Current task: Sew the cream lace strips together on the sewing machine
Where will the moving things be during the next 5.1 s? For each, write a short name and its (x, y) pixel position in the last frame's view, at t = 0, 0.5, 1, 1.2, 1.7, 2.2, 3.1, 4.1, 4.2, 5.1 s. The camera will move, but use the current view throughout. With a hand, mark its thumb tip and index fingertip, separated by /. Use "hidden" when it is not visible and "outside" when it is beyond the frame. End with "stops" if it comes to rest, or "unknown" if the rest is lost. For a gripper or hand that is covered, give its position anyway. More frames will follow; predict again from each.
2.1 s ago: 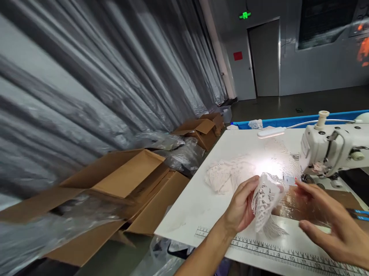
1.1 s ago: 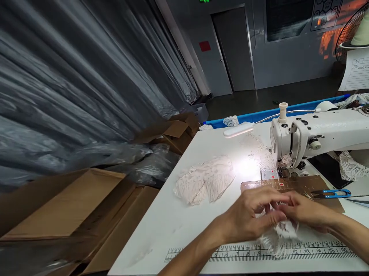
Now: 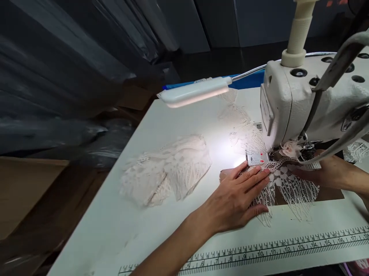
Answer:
cream fringed lace strip: (285, 184) (282, 186) (263, 192) (258, 194) (257, 190) (255, 191) (255, 191) (253, 187) (253, 188) (260, 198)
left hand: (268, 210)/(274, 179) (266, 197)/(268, 172) (266, 199)/(252, 163) (252, 192)/(247, 167) (255, 189)/(243, 163) (251, 186)/(243, 163) (251, 186)/(243, 162) (248, 181)/(242, 162) (249, 182)/(242, 163) (266, 180)/(268, 172)

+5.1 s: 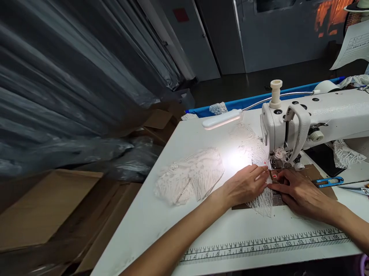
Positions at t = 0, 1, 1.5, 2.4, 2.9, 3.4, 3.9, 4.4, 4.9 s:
cream fringed lace strip: (263, 198) (270, 191) (271, 191) (273, 192) (272, 185) (264, 176) (268, 175) (267, 178) (267, 171)
left hand: (267, 182)/(269, 176) (269, 179)/(271, 169) (270, 179)/(273, 169) (270, 178)/(273, 177) (270, 174)/(270, 166) (262, 159)/(261, 158) (271, 190)/(268, 185) (275, 188)/(273, 182) (270, 182)/(274, 185)
right hand: (285, 190)/(268, 186) (285, 185)/(270, 181) (283, 184)/(271, 180) (284, 183)/(273, 179) (285, 180)/(270, 173) (284, 182)/(271, 175) (288, 174)/(278, 174) (277, 184)/(277, 187) (286, 192)/(272, 191)

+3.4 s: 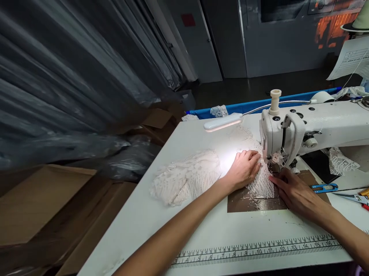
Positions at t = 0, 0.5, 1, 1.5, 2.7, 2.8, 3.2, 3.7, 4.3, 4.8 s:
cream fringed lace strip: (261, 181) (265, 180) (263, 183) (265, 175) (264, 177) (263, 175) (263, 174) (260, 170) (259, 167) (259, 164)
left hand: (260, 164)/(259, 162) (268, 194)/(265, 190) (271, 192)/(269, 186) (267, 186)/(270, 189) (267, 191)/(267, 197) (267, 191)/(267, 197) (267, 203)/(269, 200) (263, 203)/(268, 194) (265, 195)/(269, 182) (264, 194)/(269, 181)
right hand: (280, 187)/(268, 180) (285, 180)/(275, 179) (274, 189)/(273, 192) (282, 197)/(269, 196) (280, 186)/(269, 181) (280, 186)/(269, 181) (280, 187)/(269, 181) (279, 183)/(269, 177) (279, 183)/(269, 178) (282, 184)/(269, 178)

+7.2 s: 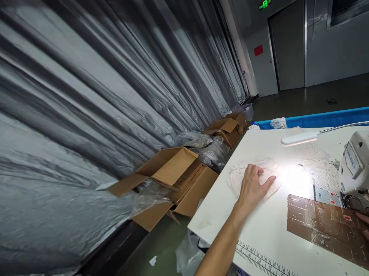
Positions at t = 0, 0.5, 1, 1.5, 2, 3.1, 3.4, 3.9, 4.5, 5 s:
cream fringed lace strip: (253, 177) (254, 177) (337, 260) (349, 229) (352, 232) (330, 227) (330, 230) (330, 230) (330, 230) (334, 242)
left hand: (271, 178)/(264, 176) (276, 182)/(273, 190) (354, 248)/(328, 210) (322, 201)/(325, 192) (358, 245)/(340, 208) (332, 222)/(323, 201) (337, 225)/(323, 200) (336, 223)/(320, 198) (329, 218)/(321, 199) (344, 226)/(344, 211)

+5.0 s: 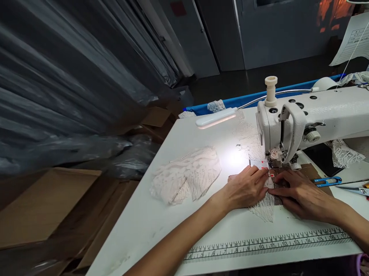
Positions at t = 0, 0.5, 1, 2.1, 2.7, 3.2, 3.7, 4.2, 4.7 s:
cream fringed lace strip: (264, 202) (267, 190) (267, 190) (268, 191) (269, 185) (267, 177) (267, 174) (265, 176) (266, 170)
left hand: (268, 187)/(269, 175) (266, 179)/(267, 168) (265, 180)/(270, 169) (267, 182)/(269, 175) (268, 174)/(267, 167) (267, 172)/(266, 165) (270, 184)/(267, 185) (271, 183)/(269, 181) (268, 181)/(271, 183)
right hand: (285, 196)/(267, 195) (282, 188)/(268, 182) (282, 187)/(267, 182) (280, 187)/(267, 182) (278, 179)/(265, 173) (284, 174)/(274, 168) (284, 178)/(276, 174) (275, 183)/(273, 186) (281, 178)/(272, 173)

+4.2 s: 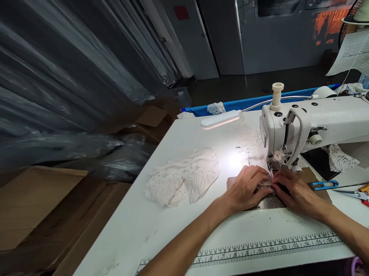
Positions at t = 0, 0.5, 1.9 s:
cream fringed lace strip: (265, 179) (266, 173) (263, 169)
right hand: (275, 186)/(272, 188) (281, 181)/(272, 175) (280, 183)/(268, 178)

